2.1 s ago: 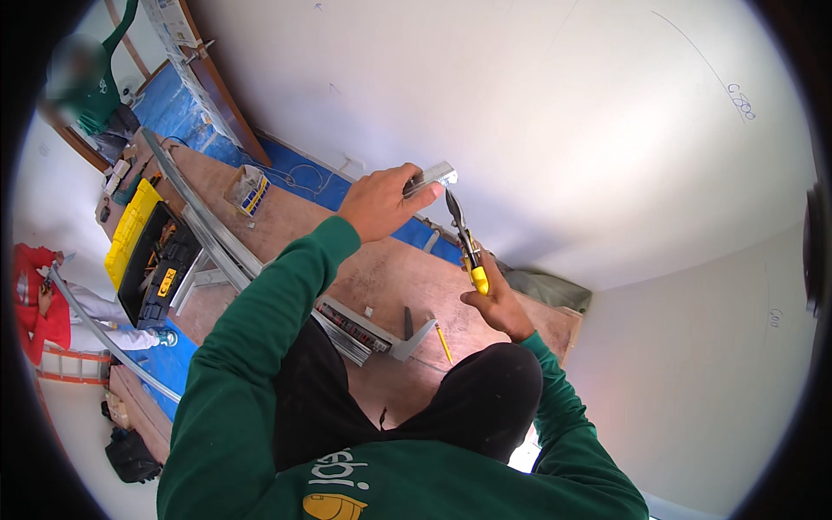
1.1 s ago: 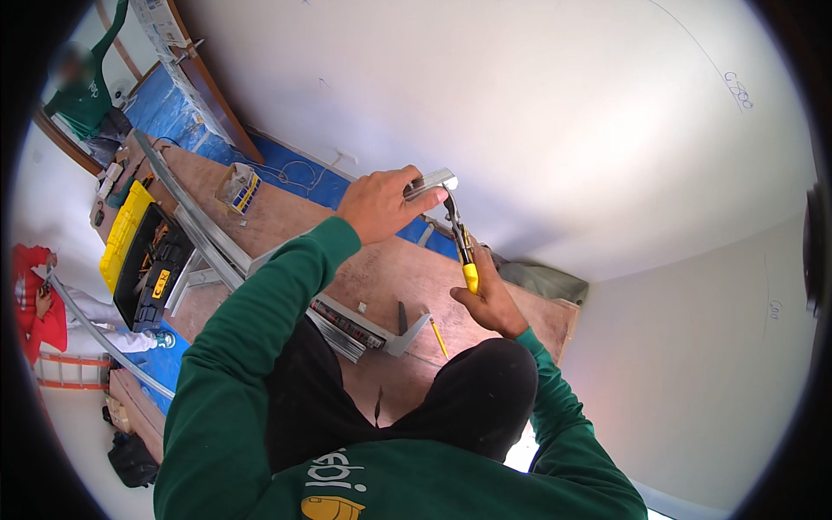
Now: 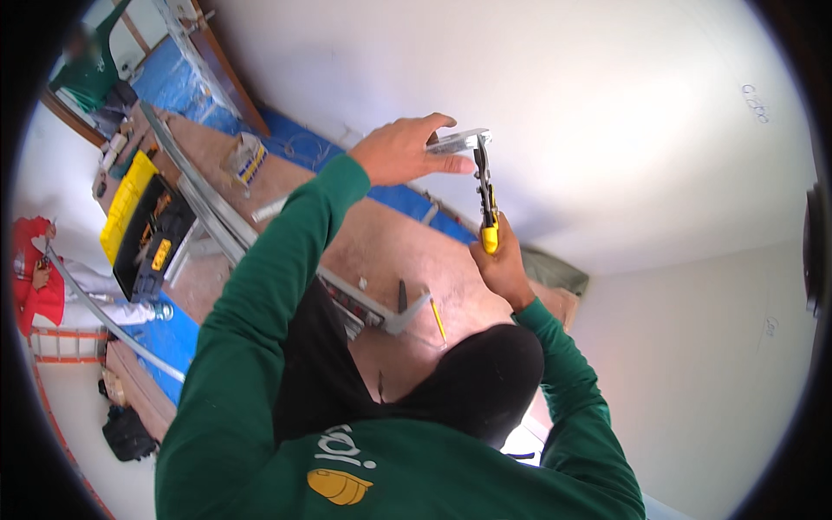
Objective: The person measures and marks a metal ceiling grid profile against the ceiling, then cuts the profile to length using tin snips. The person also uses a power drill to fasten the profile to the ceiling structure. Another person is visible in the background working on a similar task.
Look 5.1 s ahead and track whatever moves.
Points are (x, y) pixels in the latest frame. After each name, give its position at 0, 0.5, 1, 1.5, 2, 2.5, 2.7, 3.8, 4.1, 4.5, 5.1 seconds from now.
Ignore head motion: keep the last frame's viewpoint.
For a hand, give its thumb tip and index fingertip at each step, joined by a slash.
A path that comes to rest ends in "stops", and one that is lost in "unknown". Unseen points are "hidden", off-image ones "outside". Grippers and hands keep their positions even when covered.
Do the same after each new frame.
yellow-handled tin snips: (487, 204) (450, 2) (346, 132) (416, 168) (381, 167) (366, 193) (367, 188) (361, 190) (358, 192) (365, 194) (404, 166)
short silver metal profile: (439, 146) outside (185, 37) (226, 6) (189, 14) (242, 15) (252, 9) outside outside (296, 4) (273, 20)
left hand: (469, 167)/(450, 127) (200, 53)/(167, 27) (136, 48)/(174, 5) outside outside outside outside outside outside outside outside/(292, 8)
right hand: (475, 241)/(485, 228) (445, 59)/(463, 39) (364, 196)/(356, 135) (431, 241)/(424, 174) (398, 231)/(396, 167) (395, 257)/(381, 208) (391, 260)/(378, 202) (381, 265)/(375, 224) (375, 265)/(376, 229) (380, 259)/(384, 228) (387, 217)/(415, 199)

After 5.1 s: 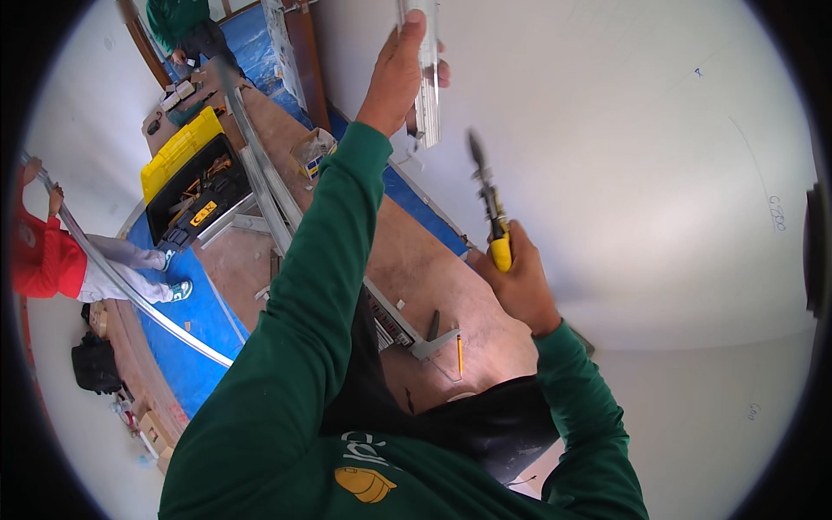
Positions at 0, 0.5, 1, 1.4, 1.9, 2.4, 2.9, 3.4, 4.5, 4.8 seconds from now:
yellow-handled tin snips: (494, 214) (550, 167) (510, 162) (485, 220) (460, 244) (458, 248) (460, 244) (462, 203) (467, 195) (470, 195)
short silver metal profile: (422, 45) (491, 75) (475, 54) (422, 67) (472, 107) (486, 124) (475, 109) (362, 34) (371, 40) (377, 49)
left hand: (416, 10)/(436, 40) (488, 45)/(501, 71) (484, 46)/(484, 58) (439, 52)/(448, 56) (490, 109)/(495, 109) (501, 133)/(510, 126) (487, 137)/(484, 81) (397, 25)/(347, 11) (409, 37)/(350, 19) (405, 38)/(365, 28)
right hand: (470, 254)/(494, 245) (505, 187)/(521, 187) (459, 225)/(480, 199) (484, 272)/(485, 232) (468, 292)/(462, 231) (462, 295)/(457, 241) (466, 285)/(473, 257) (444, 253)/(458, 225) (449, 240)/(461, 229) (454, 237)/(466, 234)

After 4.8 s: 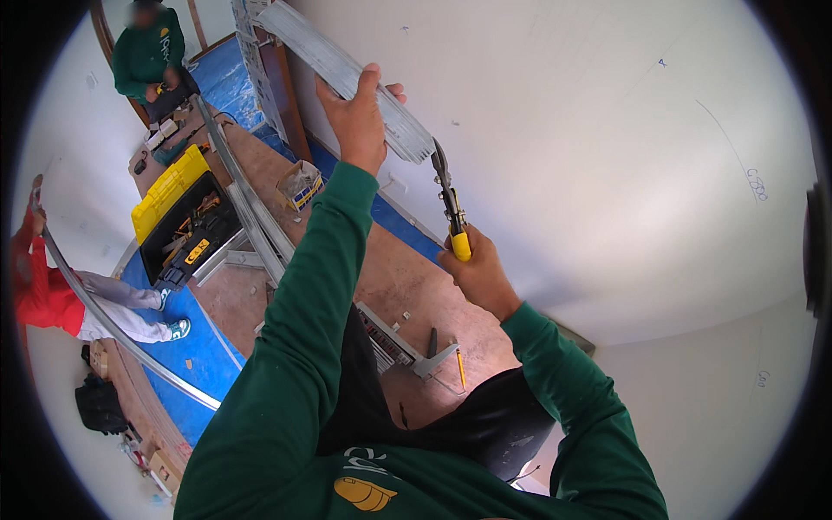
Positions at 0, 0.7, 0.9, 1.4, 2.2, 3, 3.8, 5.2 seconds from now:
yellow-handled tin snips: (452, 212) (486, 194) (495, 195) (510, 207) (488, 216) (493, 212) (540, 179) (441, 262)
short silver metal profile: (351, 81) (412, 106) (440, 118) (448, 140) (453, 153) (452, 152) (436, 111) (363, 105)
left hand: (377, 68)/(339, 61) (436, 110)/(411, 67) (436, 144)/(441, 78) (467, 154)/(455, 126) (474, 152)/(462, 145) (479, 162)/(463, 143) (463, 101)/(460, 128) (319, 87)/(368, 83)
right hand: (441, 255)/(452, 250) (458, 229)/(472, 214) (469, 232)/(488, 213) (487, 243)/(507, 217) (472, 256)/(489, 230) (481, 249)/(493, 243) (515, 210)/(525, 209) (447, 310)/(448, 289)

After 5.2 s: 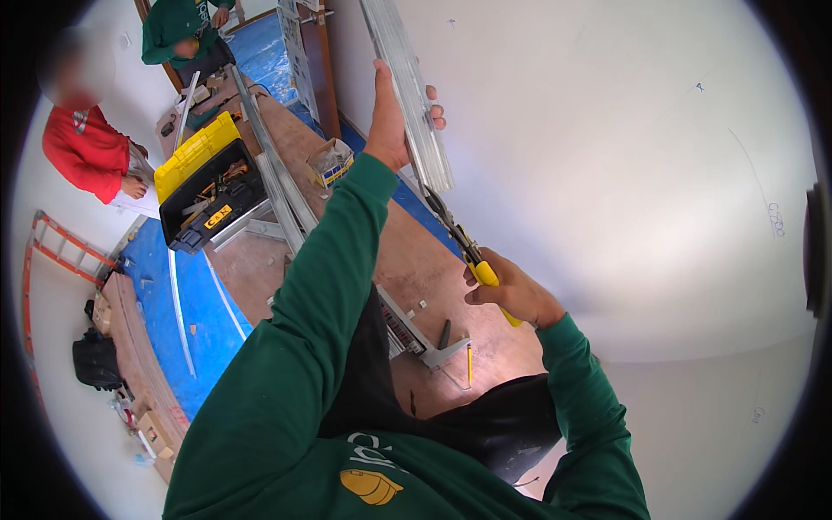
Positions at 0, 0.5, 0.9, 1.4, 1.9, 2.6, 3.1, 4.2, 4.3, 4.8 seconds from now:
yellow-handled tin snips: (468, 250) (468, 249) (469, 253) (475, 243) (475, 219) (460, 256) (494, 244) (465, 265) (464, 266) (462, 274)
short silver metal profile: (410, 84) (427, 85) (433, 96) (443, 72) (367, 64) (408, 100) (425, 92) (478, 142) (482, 144) (491, 159)
left hand: (368, 61)/(416, 65) (394, 59)/(436, 70) (404, 62)/(444, 74) (463, 79)/(451, 76) (389, 59)/(356, 59) (377, 62)/(422, 56) (443, 80)/(428, 67) (508, 149)/(510, 120) (511, 154)/(515, 123) (520, 168)/(528, 135)
right hand: (469, 298)/(471, 278) (467, 297)/(470, 274) (472, 295)/(475, 278) (471, 282)/(487, 263) (481, 266)/(508, 237) (485, 303)/(460, 295) (490, 284)/(500, 265) (470, 314)/(462, 268) (468, 315)/(460, 269) (472, 323)/(457, 281)

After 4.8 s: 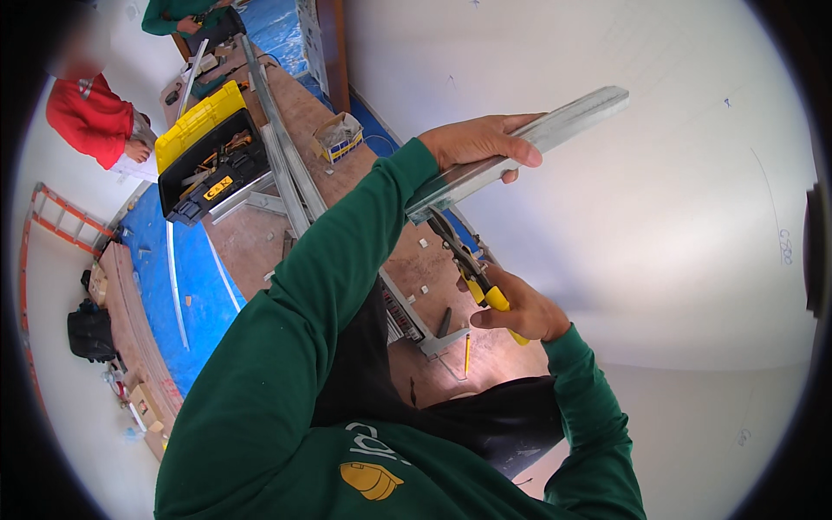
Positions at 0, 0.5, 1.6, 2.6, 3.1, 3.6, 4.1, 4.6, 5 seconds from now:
yellow-handled tin snips: (471, 268) (469, 280) (495, 220) (540, 205) (541, 199) (544, 215) (518, 202) (534, 206) (506, 210)
short silver metal profile: (512, 149) (507, 155) (411, 66) (470, 81) (521, 114) (513, 119) (500, 112) (512, 118) (504, 121)
left hand: (545, 163)/(551, 128) (534, 184)/(543, 128) (443, 63)/(373, 41) (499, 104)/(446, 53) (537, 149)/(495, 81) (536, 131)/(525, 128) (524, 122)/(513, 121) (532, 113)/(528, 129) (527, 117)/(519, 132)
right hand: (477, 321)/(464, 275) (470, 321)/(479, 298) (475, 258)/(490, 249) (507, 218)/(518, 215) (509, 221)/(521, 217) (518, 228)/(517, 222) (513, 235)/(531, 214) (510, 239)/(522, 222) (506, 242)/(524, 214)

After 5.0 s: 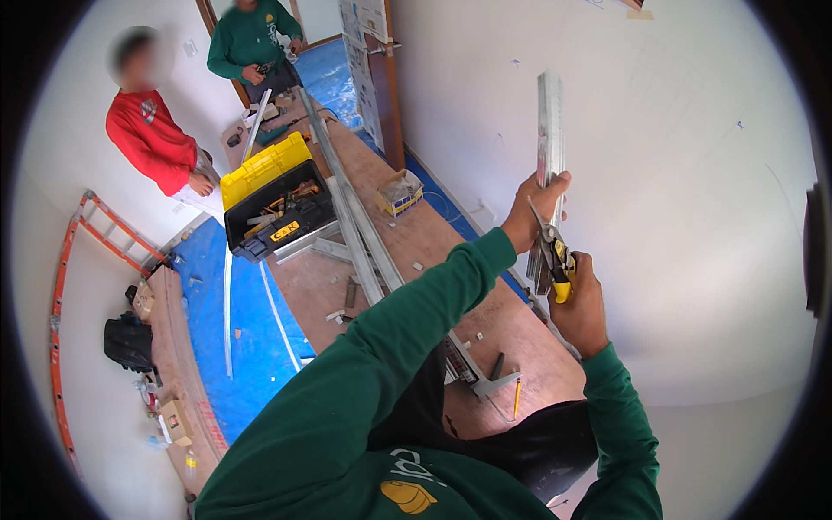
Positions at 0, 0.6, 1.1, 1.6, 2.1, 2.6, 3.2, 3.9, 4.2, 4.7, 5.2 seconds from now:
yellow-handled tin snips: (555, 256) (572, 250) (593, 259) (592, 256) (579, 258) (567, 258) stops
short silver metal profile: (550, 177) (552, 184) (561, 170) (530, 165) (530, 160) (531, 160) (534, 163) stops
left hand: (569, 172)/(564, 186) (567, 178)/(564, 194) (580, 175)/(580, 184) (542, 149)/(548, 159) (543, 143)/(545, 161) (546, 145)/(546, 162) (548, 147)/(549, 163) (552, 153)/(553, 171) stops
right hand: (556, 285)/(570, 259) (555, 285)/(565, 268) (569, 278)/(575, 267) (566, 281)/(573, 269) (561, 290)/(574, 278) (550, 293)/(566, 280) stops

